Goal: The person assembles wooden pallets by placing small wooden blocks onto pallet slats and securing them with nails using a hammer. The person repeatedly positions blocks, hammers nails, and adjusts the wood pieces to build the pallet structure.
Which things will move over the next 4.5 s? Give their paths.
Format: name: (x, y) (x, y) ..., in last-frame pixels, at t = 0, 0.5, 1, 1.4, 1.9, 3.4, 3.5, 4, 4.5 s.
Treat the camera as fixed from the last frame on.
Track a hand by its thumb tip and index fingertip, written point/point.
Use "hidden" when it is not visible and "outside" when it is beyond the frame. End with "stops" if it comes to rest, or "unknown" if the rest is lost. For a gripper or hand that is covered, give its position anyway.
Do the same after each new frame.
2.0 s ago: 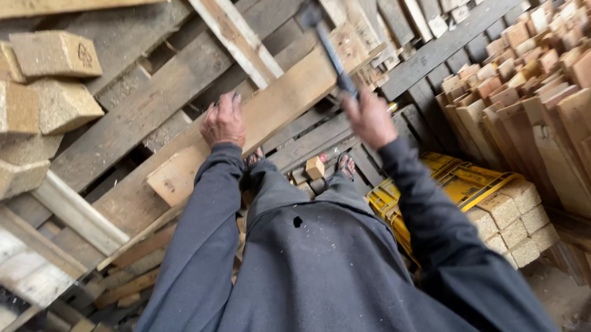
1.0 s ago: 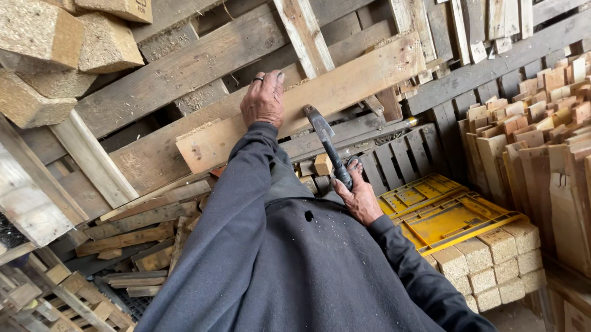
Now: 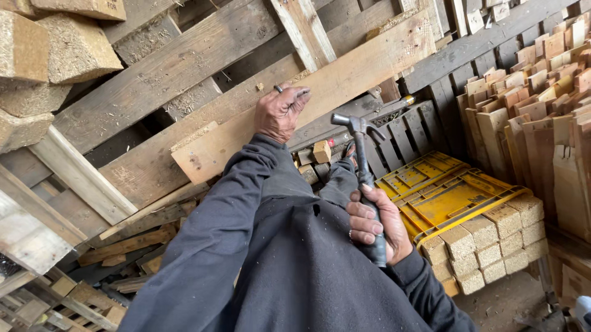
claw hammer: (363, 171) (351, 175) (362, 179) (364, 124) (377, 114) outside (502, 88) (366, 85) (350, 99)
small bunch of nails: (299, 94) (297, 95) (297, 88) (299, 80) (308, 79) (260, 45) (261, 44) (247, 67) (271, 97)
left hand: (309, 96)/(307, 91) (313, 101)/(305, 86) (304, 91)/(302, 85) (307, 81)/(303, 76) (314, 81)/(312, 73) (260, 42)/(259, 38) (256, 41)/(255, 35) (224, 51)/(232, 51) (257, 82)/(266, 84)
right hand: (368, 188)/(361, 198) (354, 180)/(349, 189) (363, 188)/(354, 197) (362, 171)/(366, 171) (377, 161)/(378, 167) outside (401, 86)/(408, 82) (367, 121)/(373, 125) (360, 134)/(364, 135)

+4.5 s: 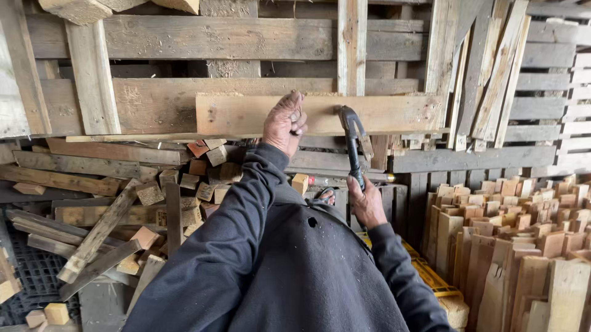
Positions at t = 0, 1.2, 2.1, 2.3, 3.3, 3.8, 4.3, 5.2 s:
claw hammer: (353, 150) (455, 166) (345, 113) (361, 91) (357, 196) (398, 144) (449, 110) (346, 143)
small bunch of nails: (297, 113) (288, 101) hidden hidden hidden hidden hidden hidden
left hand: (294, 95)/(299, 101) (306, 102)/(308, 96) (317, 142)/(308, 116) (312, 127)/(313, 106) (299, 91)/(294, 90) (286, 86)/(279, 77) (286, 80)/(284, 71) (286, 75)/(282, 65)
right hand: (349, 181)/(350, 185) (417, 203)/(390, 199) (359, 124)/(360, 146) (371, 123)/(367, 144) (384, 224)/(394, 217) (392, 202)/(380, 196) (424, 190)/(414, 174) (351, 176)/(349, 189)

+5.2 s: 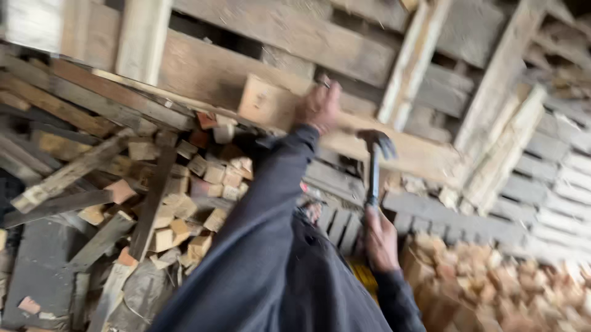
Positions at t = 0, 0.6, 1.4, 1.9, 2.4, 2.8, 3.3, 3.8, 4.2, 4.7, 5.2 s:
claw hammer: (374, 175) (375, 108) (356, 9) outside (343, 28) stops
pale plank with attached blocks: (346, 134) (357, 150) (322, 121) (322, 121) (325, 97) (305, 85) (241, 145) (214, 316) outside outside hidden
small bunch of nails: hidden (328, 101) outside hidden hidden hidden hidden hidden hidden hidden hidden
left hand: (338, 93)/(337, 82) (336, 96)/(336, 95) outside outside (315, 95)/(311, 111) (297, 82)/(293, 95) (221, 172)/(226, 154) outside/(212, 327) outside (183, 303)/(184, 301) (252, 184)/(251, 172)
right hand: (368, 207)/(360, 218) (371, 144)/(378, 151) (349, 46)/(379, 10) (340, 44)/outside (347, 111)/(345, 91) (341, 117)/(342, 102) (289, 158)/(288, 142) (215, 326)/(209, 312) outside (166, 236)/(167, 232) (260, 181)/(255, 178)

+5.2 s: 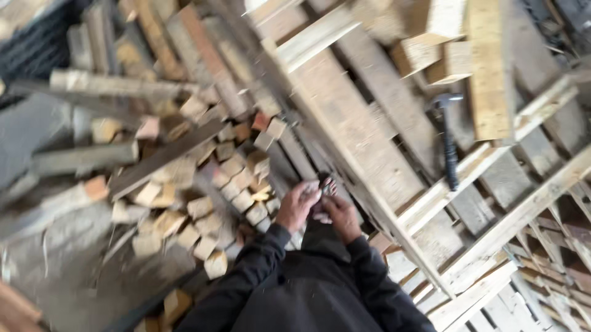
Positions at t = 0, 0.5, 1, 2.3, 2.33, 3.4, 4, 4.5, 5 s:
chipboard block with stamp: (451, 63) (447, 68) (417, 160) (381, 193) (380, 192) (380, 214) (405, 228) (442, 270) (429, 276)
chipboard block: (436, 18) (427, 29) (395, 39) (353, 168) (353, 168) (354, 178) (359, 183) (364, 180) (359, 172)
left hand: (319, 192)/(318, 183) (424, 54)/outside (392, 65)/(406, 13) (342, 186)/(376, 160) (343, 186)/(375, 161) (341, 202)/(374, 177) (344, 207)/(378, 181) (343, 206)/(383, 179) (339, 194)/(373, 172)
right hand: (325, 194)/(318, 190) (425, 75)/(470, 42) (434, 161)/(435, 153) (363, 206)/(399, 180) (362, 206)/(395, 179) (358, 231)/(391, 200) (387, 243)/(420, 221) (422, 283)/(460, 267) (420, 294)/(441, 267)

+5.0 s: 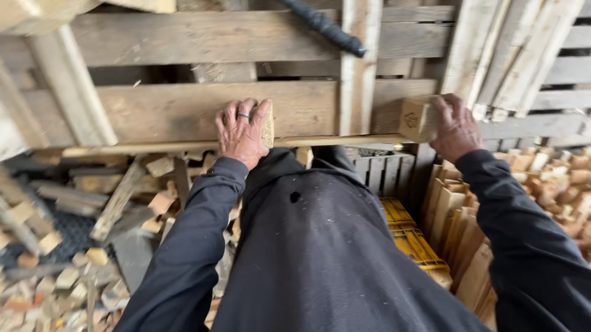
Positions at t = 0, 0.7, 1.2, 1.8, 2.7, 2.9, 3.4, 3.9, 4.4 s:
chipboard block: (249, 124) (186, 128) stops
chipboard block: (143, 6) outside (233, 46) (300, 123) (293, 98) (316, 124) (320, 128) stops
left hand: (266, 149)/(265, 103) outside (191, 33)/(233, 35) (330, 125)/(294, 100) (302, 126)/(280, 79) (316, 154)/(319, 101) (314, 156)/(322, 105) (311, 152)/(321, 102) (314, 151)/(322, 103)
right hand: (427, 139)/(429, 98) (310, 131)/(312, 102) (290, 95)/(294, 70) (347, 146)/(349, 132) (361, 65)/(351, 47) (387, 87)/(380, 74) (398, 138)/(421, 103) (406, 81)/(419, 75) (393, 122)/(416, 95)

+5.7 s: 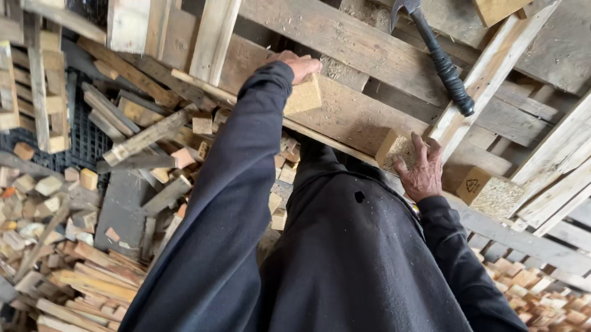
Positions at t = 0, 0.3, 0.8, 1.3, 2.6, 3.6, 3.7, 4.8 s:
chipboard block: (300, 92) (299, 94) (295, 101) (288, 103) (276, 112) stops
chipboard block: (399, 152) (399, 155) (397, 155) (401, 158) (409, 160) hidden hidden hidden
yellowish wooden plank: (499, 9) (499, 9) (499, 9) (499, 9) outside (429, 188) (446, 198) (488, 230)
left hand: (318, 66)/(302, 73) (316, 66)/(299, 81) (314, 114)/(300, 88) (304, 124)/(293, 95) (382, 74)/(368, 51) (327, 143)/(322, 154) (354, 168)/(337, 171) (439, 221)/(485, 188)
right hand: (393, 158)/(414, 131) (392, 159)/(414, 135) (395, 159)/(415, 138) (394, 165)/(414, 144) (432, 51)/(469, 26) (457, 222)/(487, 183) (458, 233)/(518, 207) (438, 203)/(488, 226)

